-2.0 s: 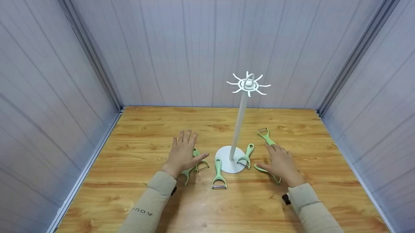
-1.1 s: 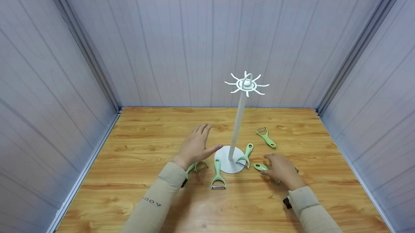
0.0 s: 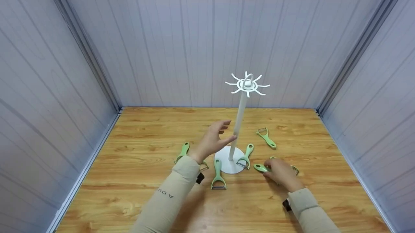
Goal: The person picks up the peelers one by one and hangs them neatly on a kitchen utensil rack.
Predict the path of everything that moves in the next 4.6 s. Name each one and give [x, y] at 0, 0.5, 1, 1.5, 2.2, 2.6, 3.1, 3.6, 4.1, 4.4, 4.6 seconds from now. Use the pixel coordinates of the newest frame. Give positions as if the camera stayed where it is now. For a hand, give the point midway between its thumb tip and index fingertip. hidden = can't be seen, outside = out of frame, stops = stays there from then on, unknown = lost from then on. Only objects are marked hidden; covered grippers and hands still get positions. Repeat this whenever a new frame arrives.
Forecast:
green peeler: [265, 170] [265, 169] [266, 162] [265, 155] [265, 141] [264, 132] [265, 124] [269, 117] [272, 109] [270, 106] [268, 104]
right hand: [261, 171] [262, 168] [262, 162] [262, 155] [261, 140] [262, 132] [263, 123] [266, 116] [268, 107] [266, 103] [264, 102]

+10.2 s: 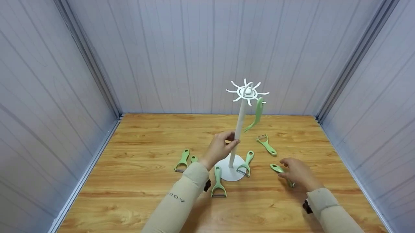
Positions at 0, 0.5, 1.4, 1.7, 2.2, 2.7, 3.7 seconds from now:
green peeler: [283, 173] [281, 172] [277, 154] [275, 143] [277, 121] [277, 110] [271, 105]
right hand: [277, 168] [277, 169] [275, 154] [273, 141] [275, 119] [275, 108] [270, 102]

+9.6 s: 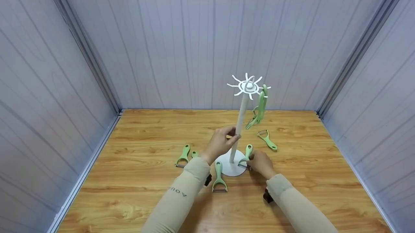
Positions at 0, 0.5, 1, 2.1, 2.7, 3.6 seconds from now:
green peeler: [247, 157] [253, 158] [252, 157] [262, 138] [268, 121] [274, 101]
right hand: [247, 162] [255, 162] [249, 160] [260, 139] [266, 123] [271, 103]

